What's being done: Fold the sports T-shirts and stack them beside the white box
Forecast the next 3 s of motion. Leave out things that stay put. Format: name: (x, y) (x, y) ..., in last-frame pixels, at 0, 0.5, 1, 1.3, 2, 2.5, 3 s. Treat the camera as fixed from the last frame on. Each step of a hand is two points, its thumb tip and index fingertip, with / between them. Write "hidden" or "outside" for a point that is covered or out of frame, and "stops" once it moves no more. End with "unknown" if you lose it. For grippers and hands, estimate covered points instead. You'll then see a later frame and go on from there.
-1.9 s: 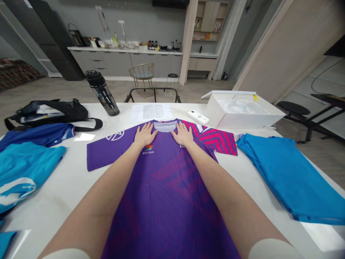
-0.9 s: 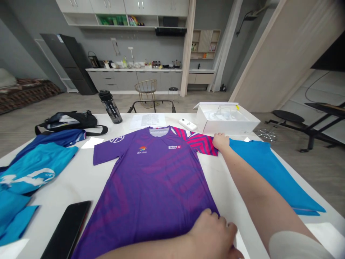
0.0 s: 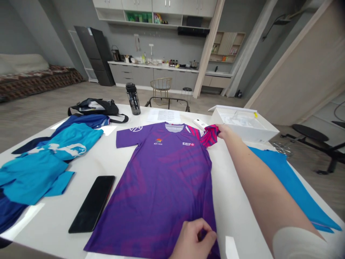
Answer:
purple T-shirt with pink striped sleeve: (164, 178) (158, 176) (160, 177) (159, 177) (160, 183) (152, 183) (159, 180)
right hand: (213, 125)/(212, 123) (174, 121)/(176, 118) (177, 134)/(175, 134) (167, 135)/(168, 139) (141, 139)/(141, 139) (117, 148)/(120, 144) unknown

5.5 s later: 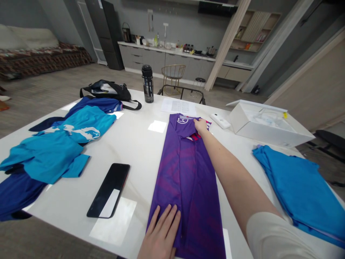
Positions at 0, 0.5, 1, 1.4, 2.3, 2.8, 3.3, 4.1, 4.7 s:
purple T-shirt with pink striped sleeve: (188, 173) (189, 170) (193, 164) (200, 157) (199, 148) (199, 148) (199, 148) (199, 148) (196, 145)
left hand: (169, 233)/(181, 214) (186, 241)/(188, 219) (189, 140)/(189, 134) (184, 123)/(180, 118) (188, 127)/(185, 121) (191, 127)/(187, 122) (190, 126)/(187, 120) (186, 122)/(184, 118) (179, 120)/(176, 115)
right hand: (194, 120)/(194, 121) (198, 123)/(199, 124) (203, 124)/(203, 121) (206, 126)/(205, 123) (194, 128)/(197, 123) (191, 128)/(193, 123) (192, 128)/(193, 124) (195, 123)/(197, 120) (200, 126)/(205, 123)

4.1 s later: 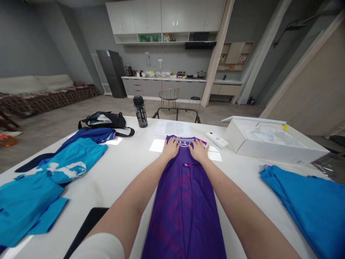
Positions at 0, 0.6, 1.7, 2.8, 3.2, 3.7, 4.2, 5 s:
purple T-shirt with pink striped sleeve: (185, 194) (185, 178) (184, 181) (186, 251) (186, 251) outside (184, 251) (184, 166)
left hand: (179, 145)/(178, 140) (173, 142)/(170, 138) (173, 137)/(174, 135) outside outside outside outside (175, 135)/(180, 135)
right hand: (190, 145)/(192, 141) (196, 147)/(201, 143) (199, 144)/(197, 141) outside outside outside outside (199, 140)/(196, 141)

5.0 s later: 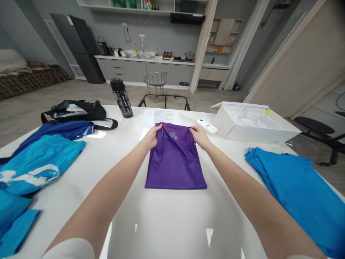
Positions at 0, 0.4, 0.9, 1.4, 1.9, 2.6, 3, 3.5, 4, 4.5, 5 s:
purple T-shirt with pink striped sleeve: (176, 157) (176, 157) (175, 158) (175, 160) (175, 160) (175, 160) (175, 160) (174, 156) (174, 156) (269, 215) hidden
left hand: (164, 125)/(170, 125) (165, 126)/(169, 128) (160, 129)/(160, 127) (175, 142)/(173, 136) (174, 142)/(171, 135) unknown
right hand: (190, 129)/(187, 130) (188, 131)/(186, 131) (187, 131)/(188, 128) (176, 139)/(178, 133) (175, 140)/(178, 133) unknown

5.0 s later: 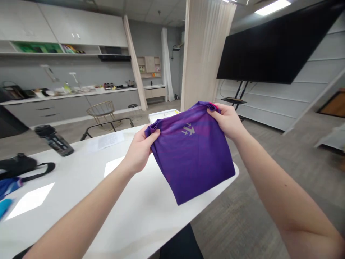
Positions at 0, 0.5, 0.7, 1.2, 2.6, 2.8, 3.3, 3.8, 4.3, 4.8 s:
purple T-shirt with pink striped sleeve: (195, 153) (192, 153) (191, 155) (189, 155) (193, 137) stops
turquoise T-shirt with green logo and white print: (4, 209) hidden hidden hidden outside outside outside outside (36, 200) outside
left hand: (161, 130)/(161, 127) (179, 134)/(179, 134) (177, 136)/(177, 136) (172, 138)/(170, 135) outside outside unknown
right hand: (206, 109)/(203, 109) (197, 127)/(196, 129) (195, 130)/(195, 131) (193, 133)/(195, 129) outside outside outside outside outside/(9, 104) (46, 49)/(93, 85)

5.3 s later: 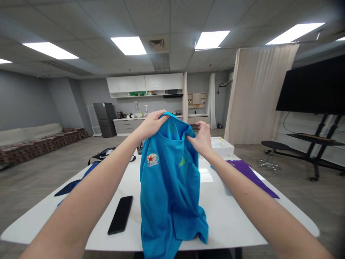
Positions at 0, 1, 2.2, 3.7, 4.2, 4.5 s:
turquoise T-shirt with green logo and white print: (170, 183) (175, 186) (173, 181) (176, 190) (174, 190) (173, 187)
left hand: (170, 115)/(169, 122) (141, 143)/(145, 143) (129, 125)/(133, 125) (145, 149)/(145, 152) (149, 159)/(147, 161) (156, 159)/(158, 158)
right hand: (186, 136)/(191, 126) (195, 131)/(194, 134) (213, 125)/(210, 124) (193, 143)/(195, 145) (186, 155)/(187, 156) (182, 155)/(183, 155)

